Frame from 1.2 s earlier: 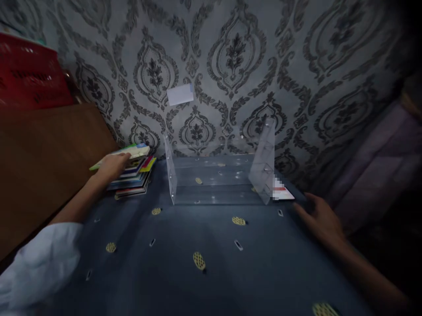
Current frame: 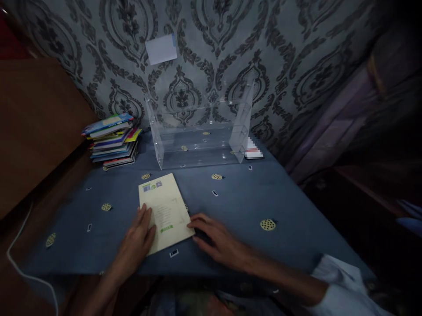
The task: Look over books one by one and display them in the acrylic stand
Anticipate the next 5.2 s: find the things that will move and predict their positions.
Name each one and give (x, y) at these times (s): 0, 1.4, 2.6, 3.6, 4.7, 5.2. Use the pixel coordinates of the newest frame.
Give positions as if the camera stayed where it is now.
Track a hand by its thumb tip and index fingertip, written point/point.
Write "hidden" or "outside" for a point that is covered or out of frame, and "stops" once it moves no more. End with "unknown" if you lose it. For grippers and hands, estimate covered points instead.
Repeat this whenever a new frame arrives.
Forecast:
cream and green illustrated paperback book: (165, 212) (196, 208) (195, 210) (193, 208) stops
left hand: (151, 225)/(151, 209) (197, 187)/(201, 179) (202, 186)/(210, 179) (181, 187)/(185, 178) (212, 236)/(228, 232) (218, 244)/(237, 240)
right hand: (195, 237)/(187, 228) (210, 186)/(202, 179) (214, 187)/(203, 183) (205, 181)/(198, 174) stops

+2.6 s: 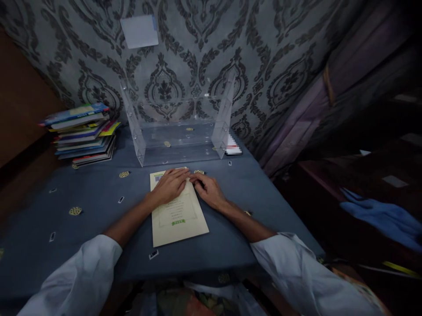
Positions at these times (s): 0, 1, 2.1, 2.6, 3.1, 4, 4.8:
left hand: (184, 181)/(192, 175) (163, 184)/(167, 174) (192, 232)/(208, 226) (199, 239)/(216, 233) (190, 238)/(196, 216) (156, 194)/(158, 178) (157, 235)/(161, 214)
right hand: (196, 182)/(185, 178) (188, 177)/(181, 170) (189, 174)/(182, 169) (189, 175)/(182, 169) (191, 189)/(184, 184) (198, 229)/(186, 218) (186, 256)/(179, 245)

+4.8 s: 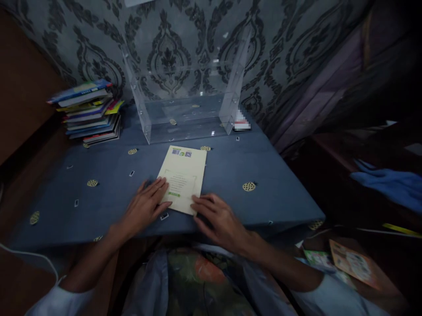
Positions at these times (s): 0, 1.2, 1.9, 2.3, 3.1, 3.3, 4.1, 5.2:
cream and green illustrated paperback book: (181, 178) (179, 169) (178, 170) (179, 170) (175, 168) stops
left hand: (168, 201)/(171, 184) (212, 181)/(215, 169) (208, 175)/(206, 171) (206, 174)/(206, 172) (171, 172)/(174, 162) (164, 189)/(169, 170) (159, 193)/(165, 185) (150, 177)/(154, 167)
right hand: (195, 216)/(188, 208) (231, 183)/(224, 171) (228, 173)/(224, 156) (227, 174)/(221, 160) (211, 170)/(202, 163) (208, 165)/(202, 159) (177, 193)/(165, 187) (165, 206)/(155, 206)

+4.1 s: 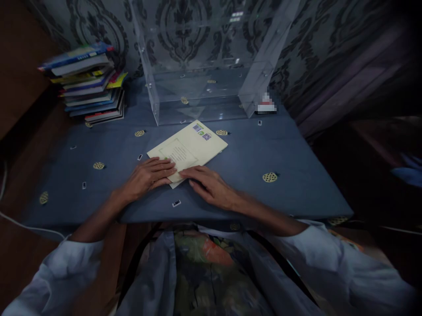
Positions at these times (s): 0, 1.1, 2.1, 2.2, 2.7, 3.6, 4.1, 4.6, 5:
cream and green illustrated paperback book: (187, 152) (188, 152) (190, 175) (190, 174) (193, 187) (187, 141) (191, 160) stops
left hand: (170, 181)/(177, 172) (160, 163)/(164, 152) (175, 210)/(180, 186) (175, 210)/(181, 187) (170, 213)/(188, 207) (156, 139)/(166, 147) (172, 146)/(169, 135) (174, 142)/(176, 134) (189, 137)/(198, 131)
right hand: (191, 182)/(178, 175) (178, 195)/(167, 194) (211, 227)/(199, 192) (213, 225)/(199, 190) (218, 232)/(202, 212) (224, 152)/(213, 152) (212, 152)/(209, 146) (211, 143)/(205, 138) (215, 139)/(207, 133)

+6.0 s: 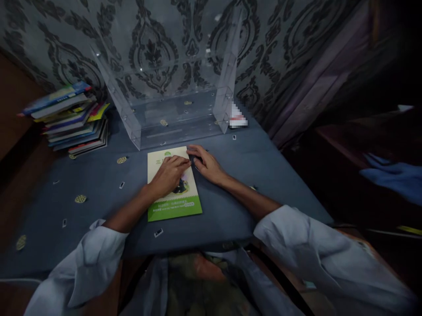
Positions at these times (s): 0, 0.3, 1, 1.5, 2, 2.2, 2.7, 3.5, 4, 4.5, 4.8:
cream and green illustrated paperback book: (172, 182) (172, 180) (172, 183) (173, 183) (167, 183) (161, 178) (154, 178) (155, 178) (156, 180) (159, 184) (158, 183)
left hand: (181, 170)/(194, 165) (187, 193)/(200, 188) (193, 215)/(197, 204) (189, 212)/(197, 205) (182, 210)/(185, 212) (165, 201)/(167, 204) (174, 184)/(172, 171) (179, 173)/(178, 173) (157, 175)/(155, 165) (151, 182)/(145, 176) (148, 176)/(144, 170)
right hand: (195, 160)/(187, 148) (195, 161)/(185, 150) (202, 190)/(190, 182) (205, 196)/(192, 184) (191, 218)/(178, 206) (170, 227)/(158, 200) (180, 183)/(170, 164) (200, 157)/(196, 143) (192, 169)/(185, 160) (177, 169)/(171, 158) (174, 170)/(168, 159)

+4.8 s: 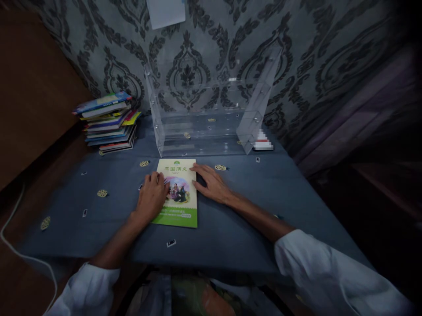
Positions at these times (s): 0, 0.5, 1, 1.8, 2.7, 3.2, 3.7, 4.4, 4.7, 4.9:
left hand: (167, 183)/(164, 176) (168, 175)/(165, 170) (167, 175)/(163, 169) (181, 219)/(185, 208) (181, 215)/(185, 202) (185, 176)/(188, 164) (175, 170)/(178, 160) (171, 169)/(170, 159) stops
right hand: (194, 182)/(188, 170) (191, 180)/(187, 169) (192, 185)/(187, 174) (197, 182)/(191, 180) (188, 203)/(182, 200) (187, 200)/(179, 189) (185, 175)/(187, 158) (188, 185)/(189, 167) (185, 202)/(189, 178) (185, 210)/(188, 183)

